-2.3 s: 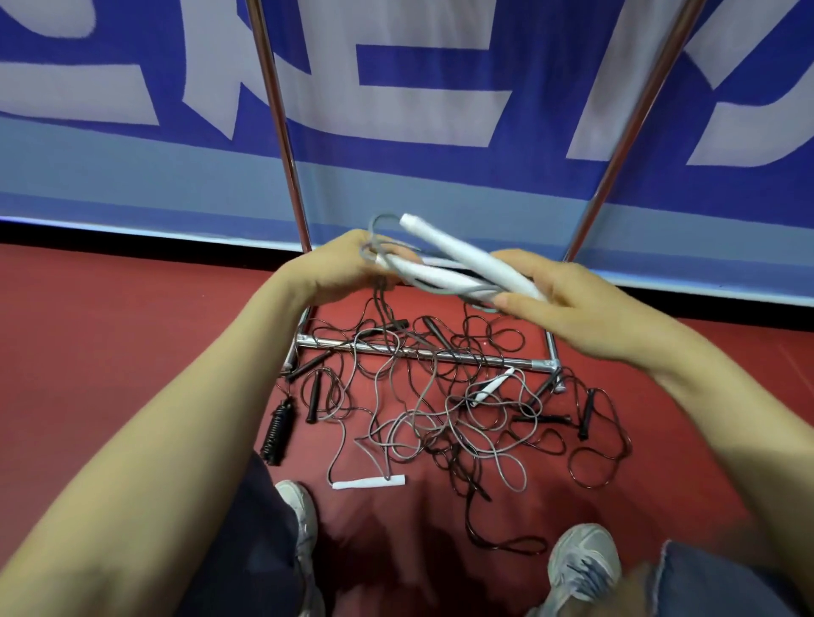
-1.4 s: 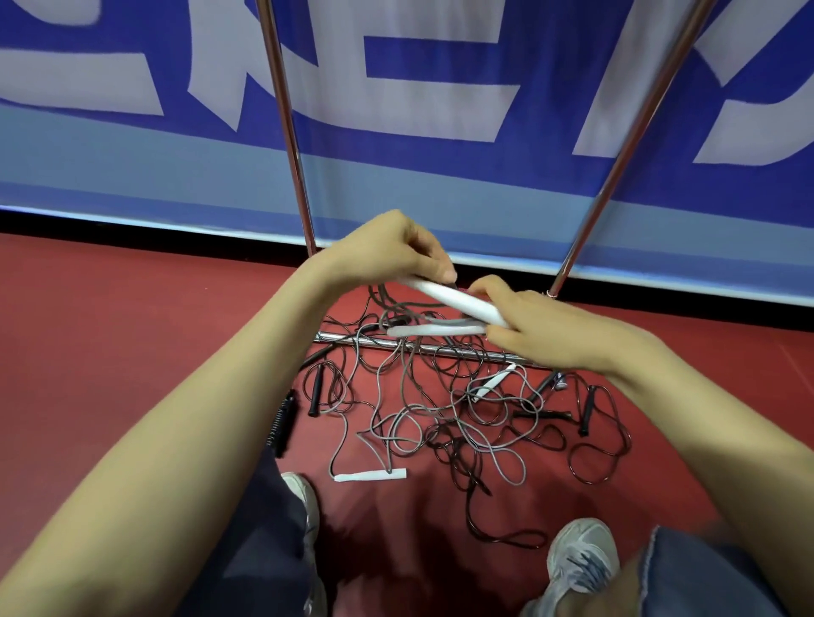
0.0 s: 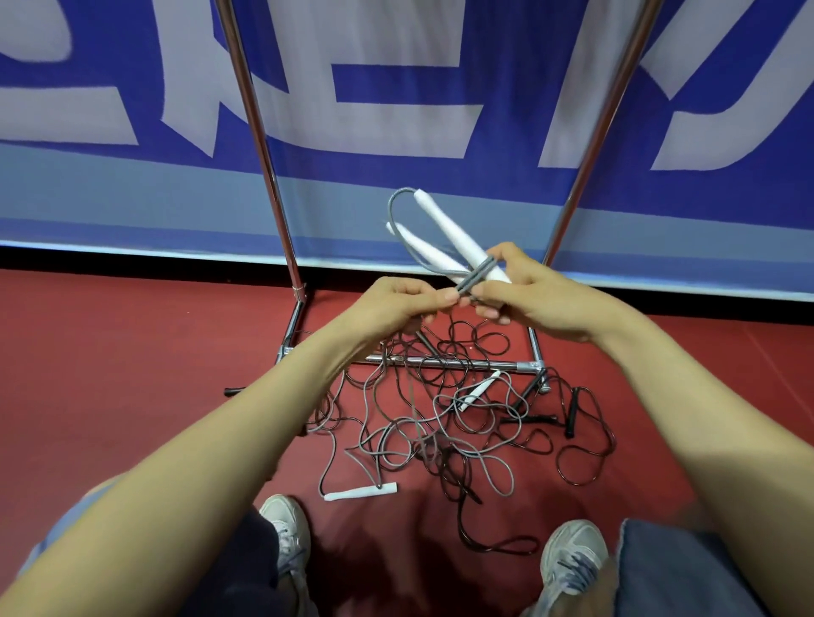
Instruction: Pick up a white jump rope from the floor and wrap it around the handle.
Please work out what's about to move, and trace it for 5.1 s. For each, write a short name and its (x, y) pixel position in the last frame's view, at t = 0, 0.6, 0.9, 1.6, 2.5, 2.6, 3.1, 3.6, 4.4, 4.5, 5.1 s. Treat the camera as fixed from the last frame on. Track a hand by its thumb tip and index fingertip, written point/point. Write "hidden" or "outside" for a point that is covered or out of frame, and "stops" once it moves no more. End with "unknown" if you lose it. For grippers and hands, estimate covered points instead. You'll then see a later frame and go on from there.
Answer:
white-handled gray jump rope: (463, 254) (453, 254) (488, 216) (443, 362) (497, 238) (494, 226) (495, 204) (469, 223) (431, 353) (440, 338) (505, 224)
left hand: (464, 296)/(449, 314) (447, 295)/(460, 272) (454, 276)/(466, 300) (445, 328)/(444, 317) (446, 265)/(454, 288) (456, 267)/(474, 294) (449, 244)/(445, 254) (451, 268)/(455, 266) (433, 329)/(434, 322) (442, 321)/(441, 315) (454, 298)/(466, 303)
right hand: (470, 290)/(477, 271) (465, 248)/(475, 264) (501, 212)/(515, 220) (451, 372)/(457, 352) (510, 254)/(508, 218) (504, 246)/(500, 202) (494, 231)/(492, 188) (477, 235)/(466, 198) (435, 359)/(448, 344) (438, 348)/(446, 338) (502, 241)/(515, 207)

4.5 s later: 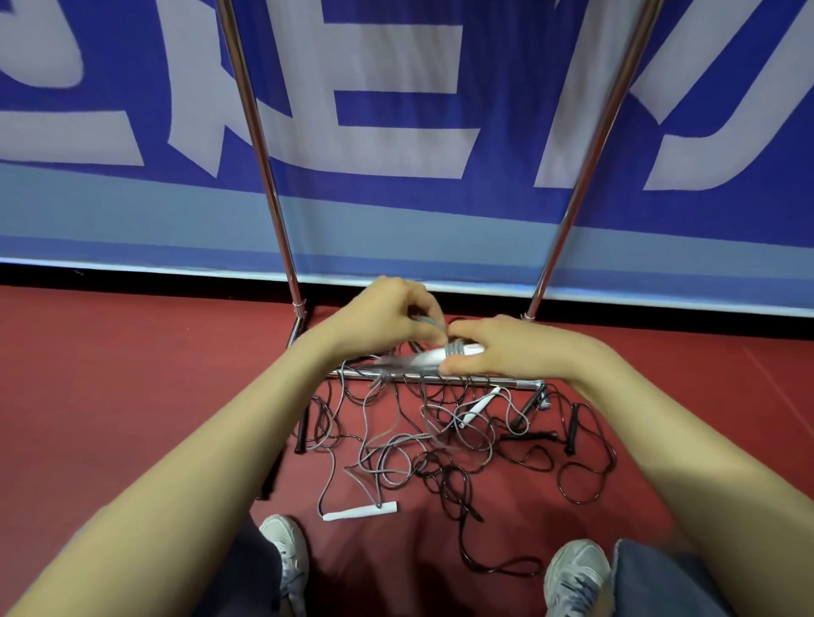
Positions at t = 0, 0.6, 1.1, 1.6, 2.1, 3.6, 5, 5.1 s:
white-handled gray jump rope: (440, 357) (503, 246) (505, 249) (495, 234) (484, 231) (472, 267) (469, 247) (464, 263)
left hand: (442, 341)/(441, 334) (454, 318)/(466, 322) (423, 253)/(436, 271) (444, 305)/(434, 301) (440, 285)/(448, 286) (454, 293)/(453, 279) (451, 290)/(443, 311) (449, 295)/(440, 312)
right hand: (439, 367)/(446, 356) (500, 261)/(512, 228) (503, 264)/(521, 234) (492, 244)/(498, 236) (500, 226)/(488, 238) (470, 284)/(471, 263) (484, 246)/(471, 257) (480, 257)/(463, 272)

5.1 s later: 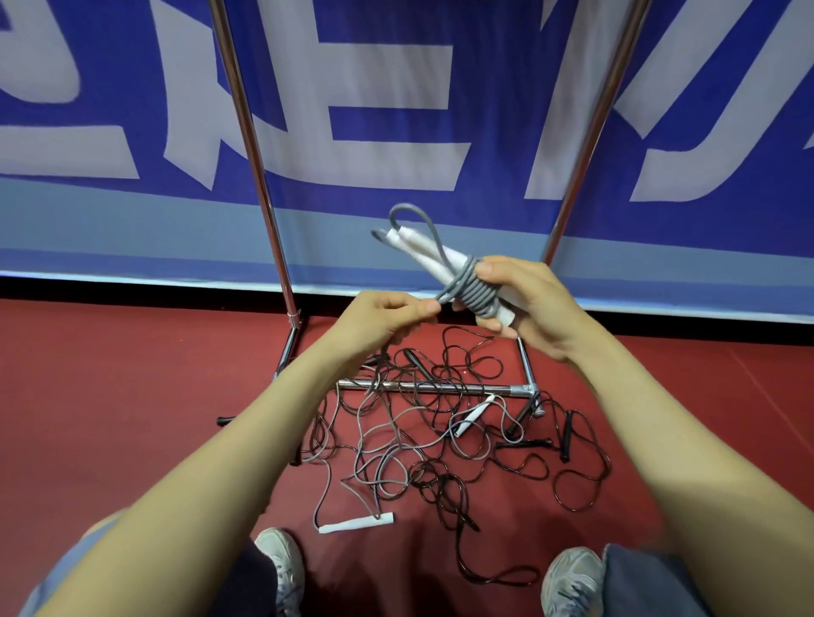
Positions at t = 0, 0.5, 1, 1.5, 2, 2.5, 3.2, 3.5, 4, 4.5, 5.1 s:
white-handled gray jump rope: (458, 275) (473, 268) (448, 345) (466, 287) (474, 268) (469, 288) (486, 258) (486, 258) (464, 303) (467, 316) (469, 295)
left hand: (444, 306)/(435, 323) (426, 308)/(434, 301) (419, 341)/(433, 343) (448, 297)/(456, 280) (452, 298)/(460, 277) (440, 310)/(433, 304) (442, 295)/(458, 308) (457, 294)/(447, 315) (432, 319)/(427, 335) (452, 306)/(449, 322) (437, 294)/(435, 289)
right hand: (473, 270)/(457, 284) (484, 251)/(478, 268) (456, 340)/(458, 343) (456, 293)/(459, 267) (465, 270)/(464, 251) (462, 298)/(465, 265) (477, 263)/(482, 246) (490, 245)/(483, 251) (468, 282)/(447, 309) (457, 322)/(455, 305) (460, 303)/(459, 272)

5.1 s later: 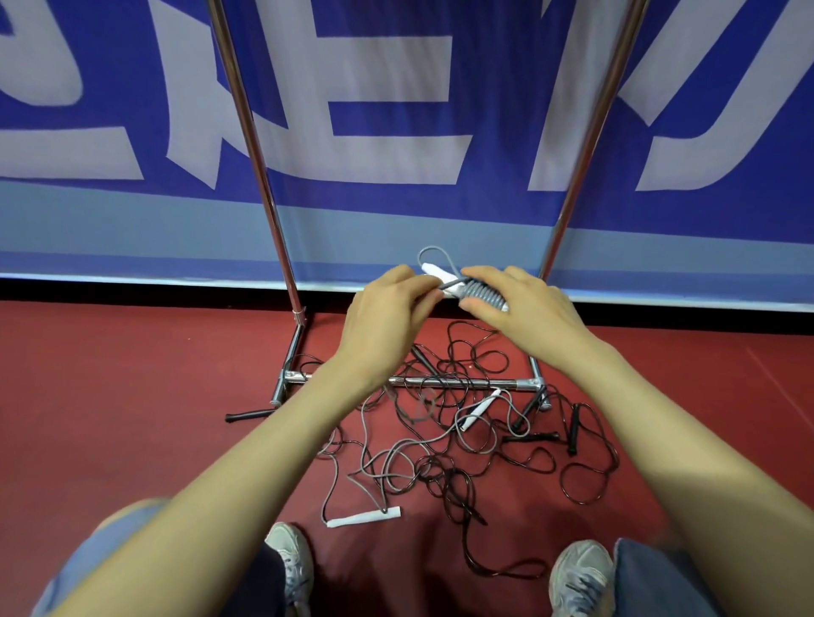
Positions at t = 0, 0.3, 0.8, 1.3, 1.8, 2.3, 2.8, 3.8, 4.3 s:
white-handled gray jump rope: (471, 289) (471, 263) (473, 267) (470, 321) (471, 347) (493, 280) (478, 309) (487, 288) (485, 290)
left hand: (437, 288)/(436, 283) (430, 289)/(433, 293) (427, 287)/(436, 306) (427, 321)/(435, 325) (460, 326)/(453, 339) (437, 279)/(456, 298) (434, 284)/(433, 282) (446, 298)/(464, 269) (431, 288)/(442, 282)
right hand: (461, 297)/(460, 266) (466, 271)/(466, 247) (484, 250)/(457, 250) (466, 302)/(450, 318) (461, 364)/(467, 347) (475, 294)/(479, 268) (463, 324)/(465, 299) (471, 287)/(468, 251) (478, 276)/(471, 256)

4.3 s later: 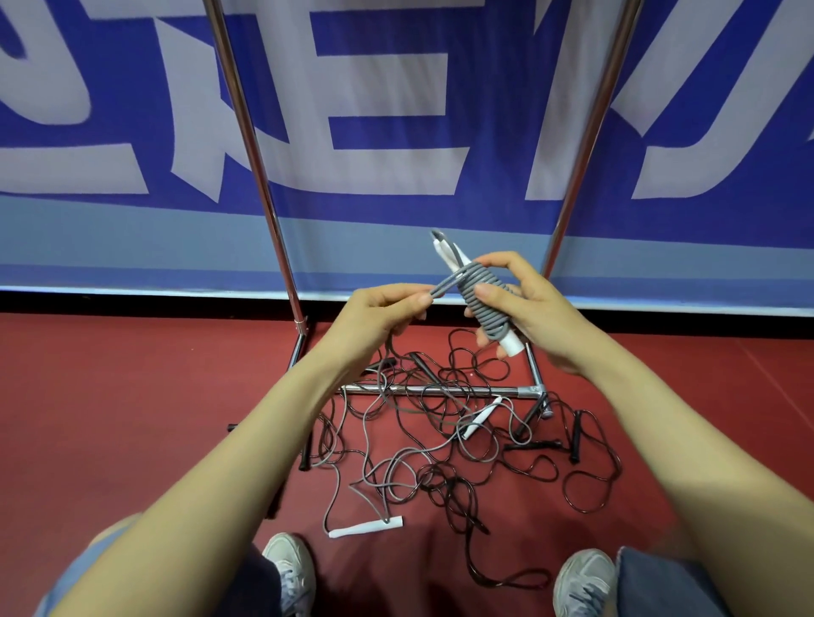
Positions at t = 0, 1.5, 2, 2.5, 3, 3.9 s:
white-handled gray jump rope: (481, 299) (488, 298) (476, 335) (479, 393) (480, 309) (482, 391)
left hand: (428, 298)/(439, 292) (438, 311)/(444, 317) (431, 331)/(438, 334) (442, 367)/(436, 369) (441, 305)/(441, 296) (428, 356)/(428, 354)
right hand: (473, 286)/(467, 266) (474, 305)/(463, 262) (479, 332)/(444, 302) (465, 409)/(441, 384) (472, 319)/(455, 270) (480, 386)/(439, 366)

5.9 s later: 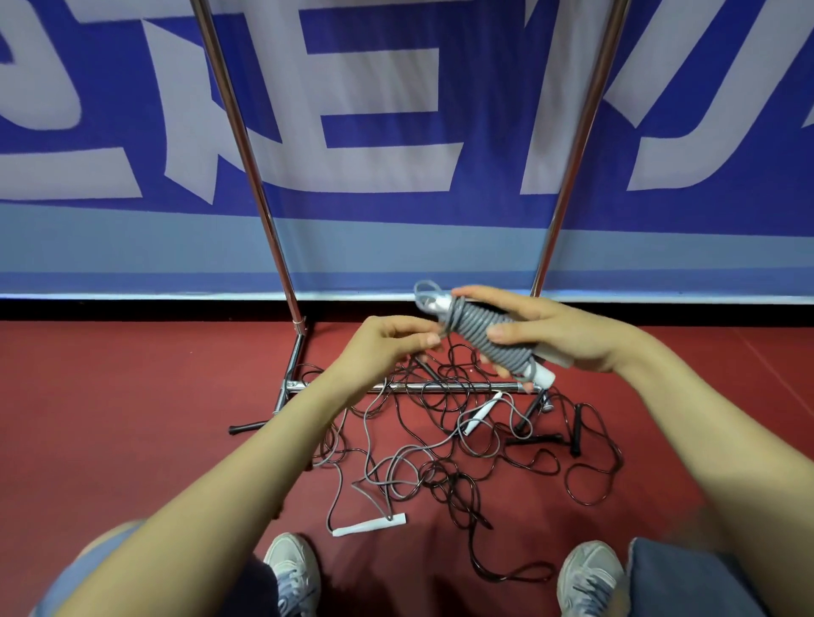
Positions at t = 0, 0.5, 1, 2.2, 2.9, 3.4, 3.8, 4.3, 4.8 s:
white-handled gray jump rope: (488, 335) (488, 399) (472, 326) (433, 320) (407, 343) (400, 343) (407, 338) (414, 342) (408, 348)
left hand: (437, 342)/(446, 332) (443, 366)/(449, 366) (439, 319)/(439, 300) (427, 286)/(412, 275) (408, 299)/(439, 291) (427, 301)/(422, 292) (421, 291)/(416, 274) (438, 298)/(445, 274) (438, 313)/(453, 287)
right hand: (489, 336)/(452, 292) (479, 412)/(438, 386) (467, 342)/(449, 273) (415, 347)/(418, 261) (450, 301)/(450, 313) (453, 301)/(454, 306) (470, 293)/(453, 276) (462, 301)/(472, 293) (458, 306)/(461, 277)

